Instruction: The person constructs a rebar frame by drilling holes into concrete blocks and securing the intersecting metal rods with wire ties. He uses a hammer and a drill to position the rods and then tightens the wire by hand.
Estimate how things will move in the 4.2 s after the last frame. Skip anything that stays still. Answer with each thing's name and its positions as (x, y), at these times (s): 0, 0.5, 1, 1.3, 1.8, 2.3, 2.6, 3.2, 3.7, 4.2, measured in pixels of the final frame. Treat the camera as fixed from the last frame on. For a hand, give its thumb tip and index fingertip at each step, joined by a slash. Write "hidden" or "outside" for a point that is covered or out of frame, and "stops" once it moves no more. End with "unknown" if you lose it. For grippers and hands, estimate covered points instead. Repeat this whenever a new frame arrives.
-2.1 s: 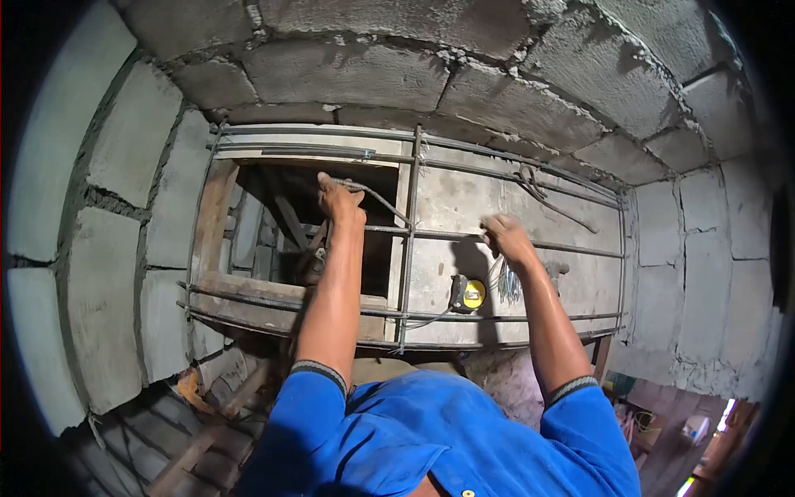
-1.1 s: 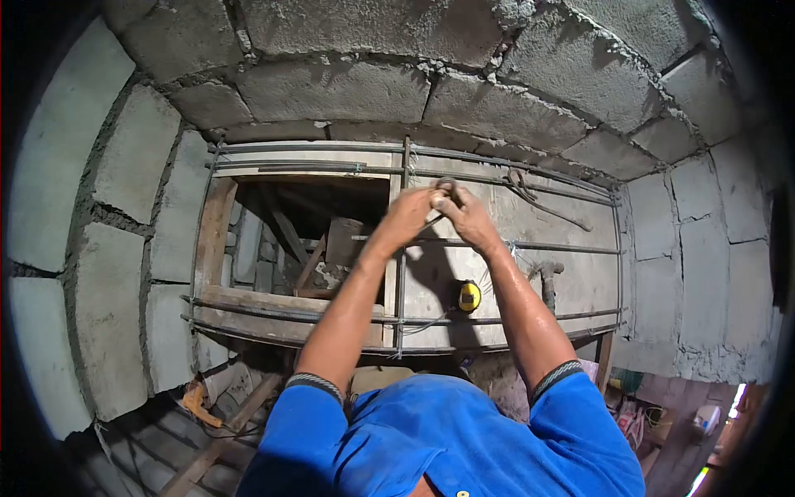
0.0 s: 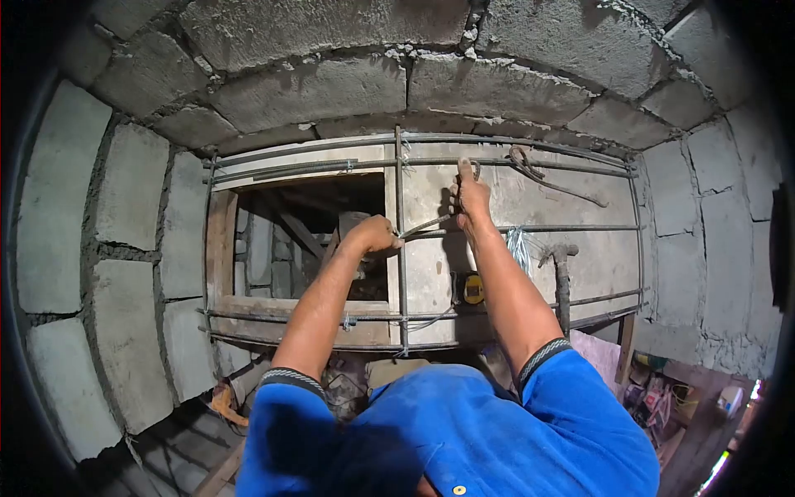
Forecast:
bent rebar tying hook with loop handle: (447, 215) (414, 236) (609, 237) (603, 291) (603, 290) (600, 288) (602, 287) (599, 290) (608, 300) (610, 300)
left hand: (399, 248)/(390, 240) (395, 244)/(397, 229) (394, 242)/(389, 235) (399, 211)/(391, 229) (397, 211)/(382, 223) (399, 210)/(385, 222) (396, 210)/(384, 222) (401, 225)/(388, 219) (529, 315)/(519, 306) (535, 286)/(522, 276)
right hand: (460, 160)/(456, 180) (357, 246)/(362, 243) (580, 226)/(589, 219) (584, 286)/(589, 280) (596, 284)/(599, 286) (591, 276)/(603, 276) (591, 277)/(603, 277) (591, 281)/(602, 277) (594, 289)/(601, 281) (594, 288)/(595, 282)

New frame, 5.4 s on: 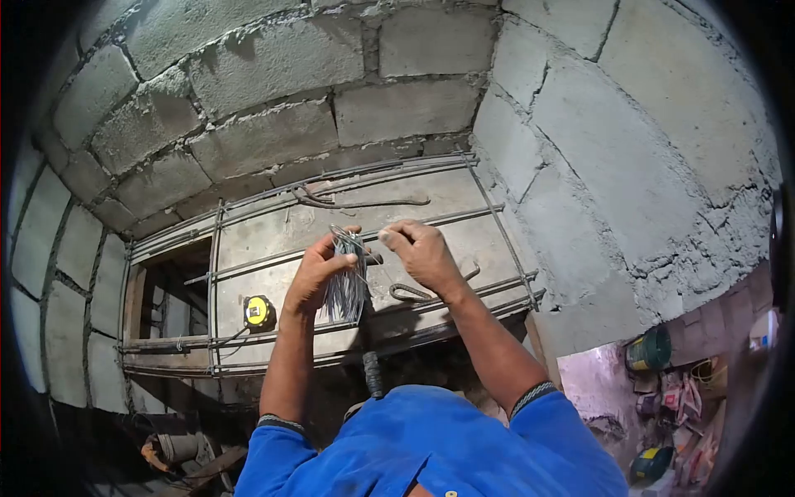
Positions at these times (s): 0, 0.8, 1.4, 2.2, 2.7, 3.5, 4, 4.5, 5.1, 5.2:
bundle of silver tie wires: (345, 280) (373, 301) (368, 292) (377, 326) (371, 318) (350, 292) (295, 308) (302, 301) stops
single thin tie wire: hidden hidden hidden hidden hidden (389, 195) (416, 248) (433, 263) (422, 257) (419, 256)
left hand: (355, 259)/(358, 232) (393, 290)/(391, 259) (358, 259)/(350, 247) (371, 276)/(374, 277) (362, 280)/(374, 261) (343, 273)/(338, 264) (333, 260)/(321, 244) (432, 267)/(424, 256) (411, 243)/(416, 240) (413, 240)/(417, 237)
right hand: (388, 233)/(390, 232) (386, 270)/(384, 256) (376, 269)/(374, 285) (383, 305)/(384, 296) (387, 289)/(389, 288) (403, 189)/(394, 190) (426, 237)/(417, 241) (443, 260)/(429, 269) (435, 264)/(427, 266) (430, 269)/(426, 264)

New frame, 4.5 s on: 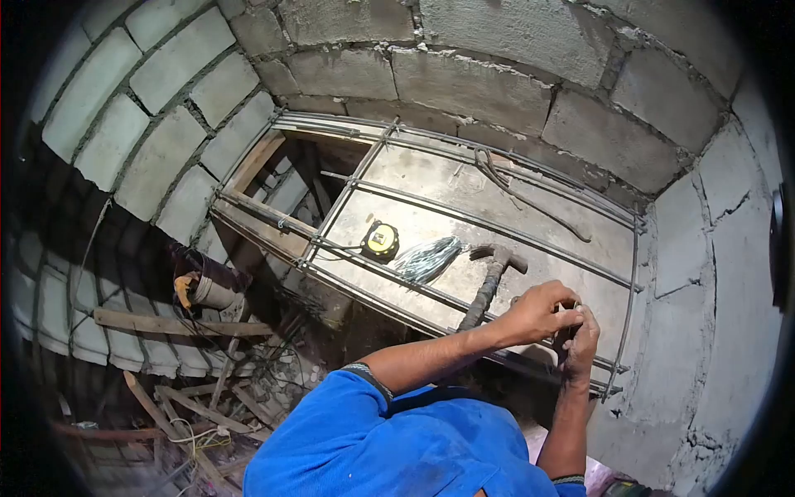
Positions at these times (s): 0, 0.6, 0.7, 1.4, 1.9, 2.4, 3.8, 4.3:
bent rebar tying hook with loop handle: (545, 330) (545, 330) (545, 330) (545, 330) (549, 329) (554, 327) (611, 369) (596, 377)
single thin tie wire: (575, 311) (570, 298) (567, 295) (600, 318) (587, 313) (589, 316) hidden hidden
left hand: (575, 315)/(573, 299) (574, 281)/(576, 280) (576, 279)/(578, 277) (603, 301)/(607, 298) (588, 286)/(588, 292) (526, 308)/(532, 302) (642, 259)/(643, 257) (645, 276)/(640, 272)
right hand: (584, 313)/(567, 312) (575, 311)/(564, 306) (567, 312)/(565, 304) (598, 328)/(592, 333) (591, 323)/(583, 327) (574, 326)/(574, 329) (604, 384)/(605, 374) (590, 392)/(588, 386)

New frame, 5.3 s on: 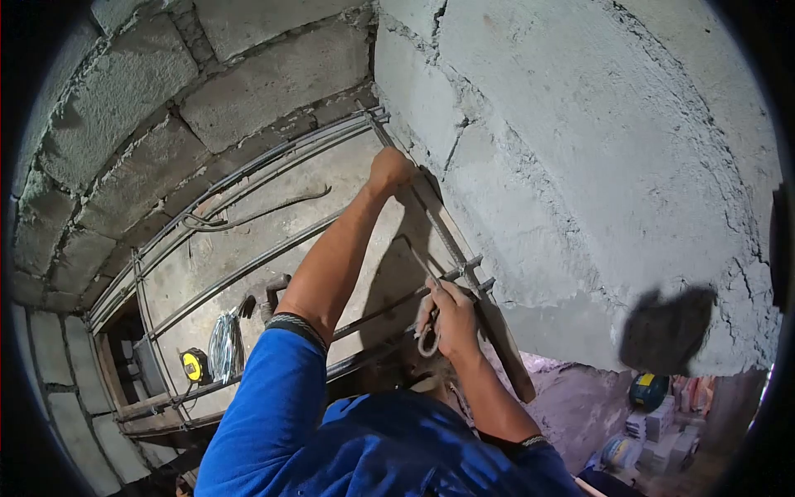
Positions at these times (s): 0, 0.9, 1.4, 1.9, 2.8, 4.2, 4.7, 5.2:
bent rebar tying hook with loop handle: (431, 288) (402, 240) (398, 241) (396, 235) (407, 223) (394, 225) (373, 163) (445, 190)
left hand: (403, 172)/(398, 171) (401, 173)/(397, 172) (398, 172)/(405, 168) (404, 168)/(401, 168) (410, 163)/(410, 187) (398, 171)/(407, 176) stops
right hand: (433, 290)/(425, 285) (408, 237)/(406, 239) (403, 240)/(400, 245) (403, 238)/(400, 240) (410, 223)/(407, 223) (402, 253)/(418, 253) (372, 163)/(393, 161) (453, 203)/(454, 216)

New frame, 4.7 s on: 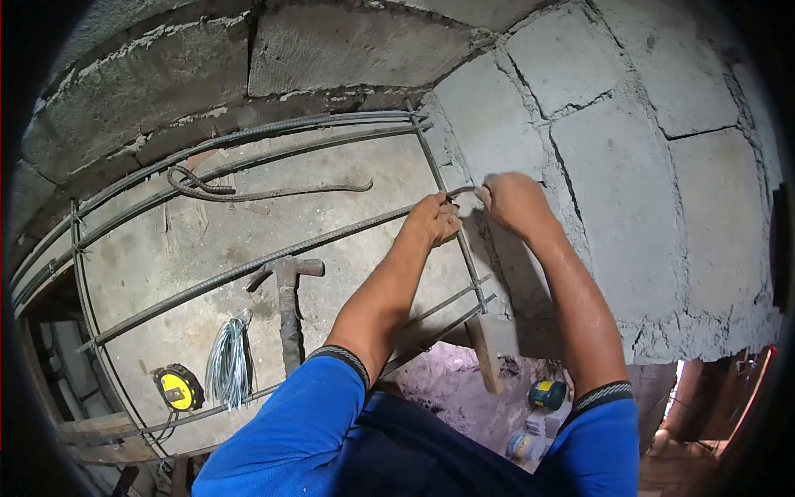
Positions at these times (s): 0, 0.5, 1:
bent rebar tying hook with loop handle: (471, 190) (495, 224) (482, 202)
right hand: (477, 193)/(491, 197) (504, 237)/(499, 247) (480, 213)/(473, 188)

